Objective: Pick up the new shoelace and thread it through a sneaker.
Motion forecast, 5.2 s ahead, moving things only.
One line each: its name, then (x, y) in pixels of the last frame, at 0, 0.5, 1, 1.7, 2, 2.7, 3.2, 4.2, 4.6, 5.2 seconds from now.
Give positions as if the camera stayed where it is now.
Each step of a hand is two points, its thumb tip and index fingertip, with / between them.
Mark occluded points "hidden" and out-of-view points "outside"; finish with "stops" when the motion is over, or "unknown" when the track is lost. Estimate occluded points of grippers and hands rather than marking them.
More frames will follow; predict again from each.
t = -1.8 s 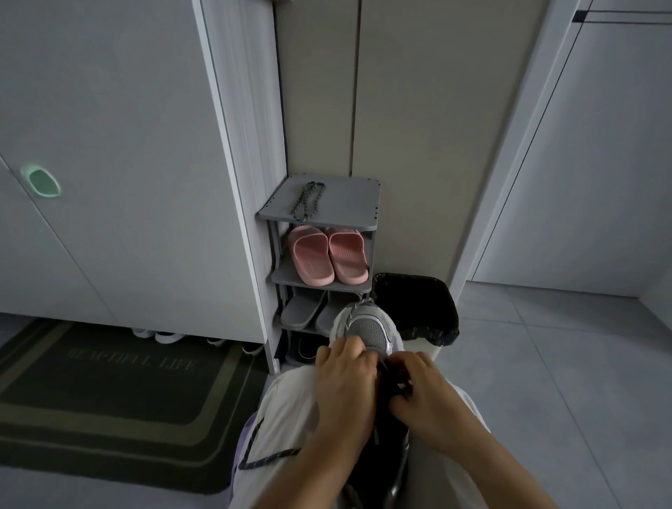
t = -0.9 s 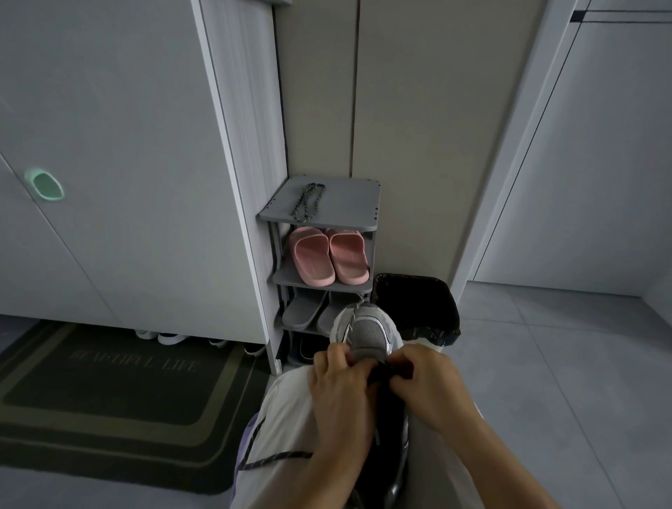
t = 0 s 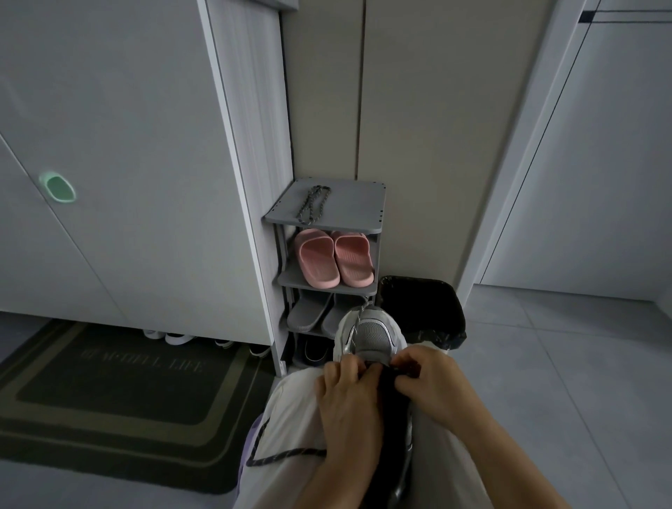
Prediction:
gray and white sneaker: (384, 394) (385, 392) (381, 395) (383, 395) (374, 401) (368, 431) (369, 430) (374, 417) (365, 415) (372, 425)
dark speckled shoelace: (391, 369) (389, 365) (413, 357) (407, 337) (416, 342) (394, 368) (381, 356) (393, 368) (368, 364) (382, 359)
left hand: (386, 386)/(390, 379) (384, 377)/(381, 375) (380, 411)/(377, 384) (383, 417)/(384, 405) (371, 477)/(366, 460) unknown
right hand: (398, 378)/(386, 362) (386, 377)/(387, 354) (426, 347)/(434, 348) (426, 311)/(428, 302) (425, 281)/(429, 265) (391, 338)/(386, 343) (366, 399)/(395, 393) outside (367, 436)/(385, 410) (393, 386)/(404, 404)

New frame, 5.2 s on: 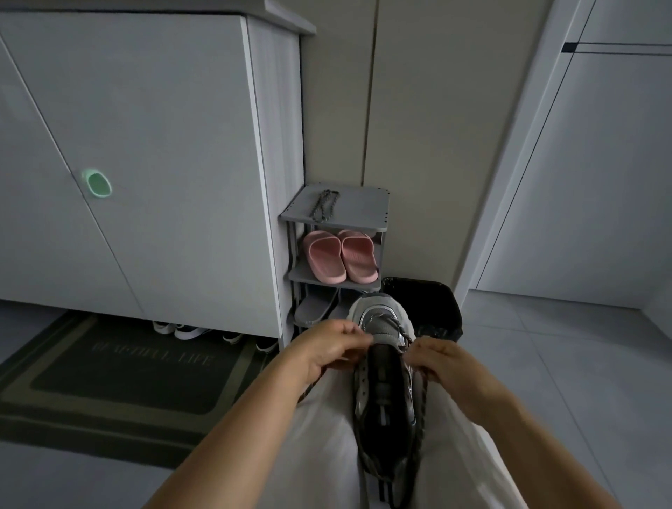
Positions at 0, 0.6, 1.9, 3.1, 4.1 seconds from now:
dark speckled shoelace: (391, 331) (391, 344) (430, 409) (360, 332) (392, 329)
left hand: (374, 341)/(370, 344) (372, 379)/(359, 388) (407, 398)/(403, 404) (284, 365)/(284, 385) (353, 360)/(358, 354)
right hand: (400, 354)/(410, 366) (422, 347)/(422, 363) (405, 350)/(432, 383) (420, 296)/(412, 286) (367, 367)/(366, 357)

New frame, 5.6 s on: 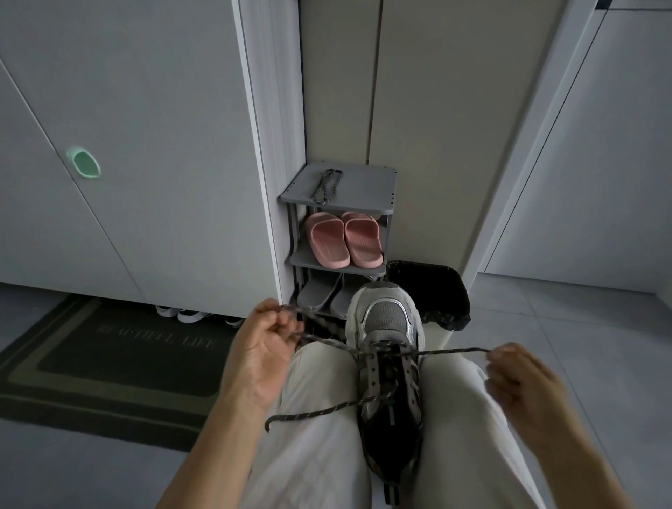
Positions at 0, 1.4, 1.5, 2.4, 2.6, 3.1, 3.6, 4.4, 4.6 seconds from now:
dark speckled shoelace: (394, 355) (426, 353) (425, 353) (389, 363) (388, 356) (397, 348) (447, 318) (409, 353) (404, 353)
left hand: (288, 310)/(281, 307) (351, 366)/(352, 369) (350, 363)/(352, 368) (406, 362)/(390, 388) (380, 355)/(393, 372) (345, 377)/(349, 386) (467, 420)/(476, 438) (398, 355)/(398, 341) (400, 355)/(400, 337)
right hand: (488, 357)/(499, 367) (629, 357)/(588, 341) (621, 335)/(598, 339) (400, 353)/(400, 385) (398, 355)/(392, 363) (465, 339)/(468, 346) (527, 273)/(522, 293) (419, 361)/(415, 361) (413, 357)/(410, 357)

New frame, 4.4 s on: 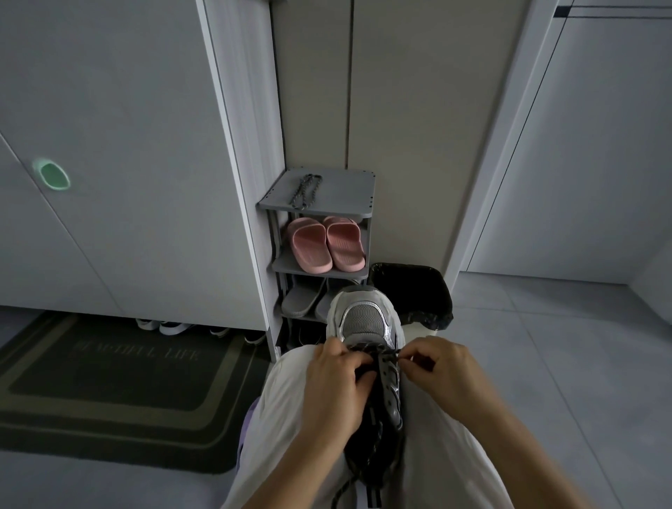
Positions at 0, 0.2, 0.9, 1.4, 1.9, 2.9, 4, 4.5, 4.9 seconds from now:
dark speckled shoelace: (388, 355) (384, 355) (357, 368) (361, 354) (364, 360) (363, 367) (374, 352) (406, 375) (399, 367)
left hand: (378, 357)/(378, 343) (380, 357)/(380, 339) (249, 389)/(249, 385) (331, 356)/(324, 325) (347, 376)/(338, 383) (359, 385)/(351, 372) (462, 433)/(458, 406) (365, 393)/(374, 395) (380, 382)/(384, 361)
right hand: (399, 362)/(395, 362) (393, 358)/(390, 359) (405, 353)/(405, 339) (380, 354)/(383, 356) (376, 362)/(388, 345) (392, 458)/(392, 430) (438, 325)/(427, 323) (438, 351)/(435, 345) (422, 371)/(426, 368)

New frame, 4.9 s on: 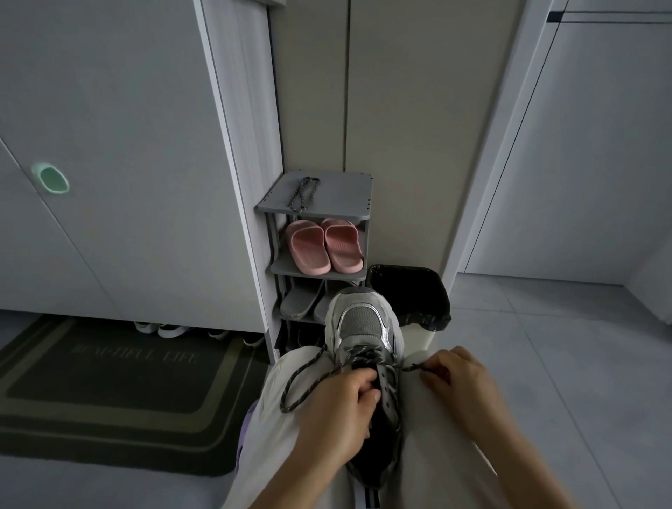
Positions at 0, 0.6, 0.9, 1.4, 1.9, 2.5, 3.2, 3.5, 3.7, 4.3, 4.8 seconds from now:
dark speckled shoelace: (397, 367) (383, 365) (375, 360) (367, 362) (351, 366) (368, 364) (359, 363) (348, 368) (357, 366) (325, 360) (335, 342)
left hand: (378, 382)/(382, 361) (374, 380)/(399, 384) (372, 370)/(382, 361) (296, 372)/(299, 373) (261, 360)/(261, 343) (354, 374)/(350, 382) (333, 396)/(330, 407) (319, 421)/(315, 424) (335, 371)/(329, 364) (331, 321)/(335, 333) (345, 382)/(349, 379)
right hand: (420, 371)/(423, 368) (408, 387)/(409, 387) (401, 378)/(397, 388) (405, 387)/(404, 365) (385, 362)/(394, 379) (386, 376)/(383, 373) (390, 360)/(391, 367) (369, 368)/(384, 359) (380, 373)/(388, 358) (302, 388)/(301, 390) (333, 352)/(331, 354)

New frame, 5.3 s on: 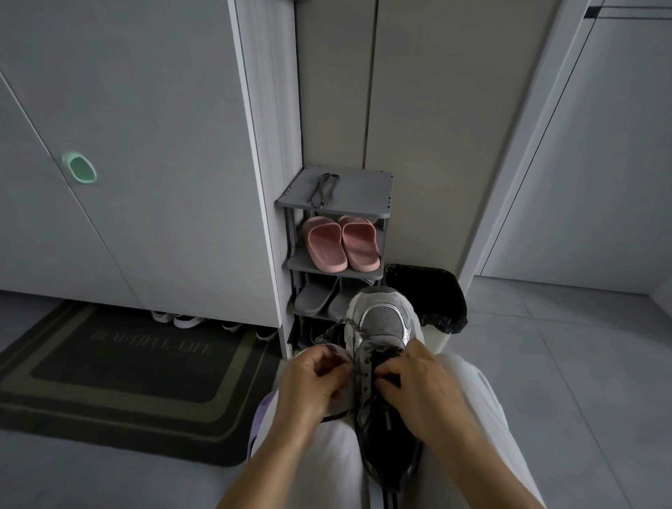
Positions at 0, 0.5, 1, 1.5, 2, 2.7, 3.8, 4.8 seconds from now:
dark speckled shoelace: (359, 346) (364, 356) (385, 363) (389, 369) (398, 372) (385, 368) stops
left hand: (349, 369)/(353, 366) (363, 371)/(362, 372) (343, 351)/(335, 350) (368, 362)/(369, 369) (371, 366)/(367, 371) (371, 375)/(369, 375) (364, 359)/(365, 359) (378, 375)/(377, 367)
right hand: (372, 366)/(366, 357) (370, 368)/(364, 358) (475, 365)/(482, 374) (431, 364)/(436, 346) (486, 375)/(507, 403) (396, 361)/(401, 364) (403, 355)/(407, 362) (397, 377)/(401, 372)

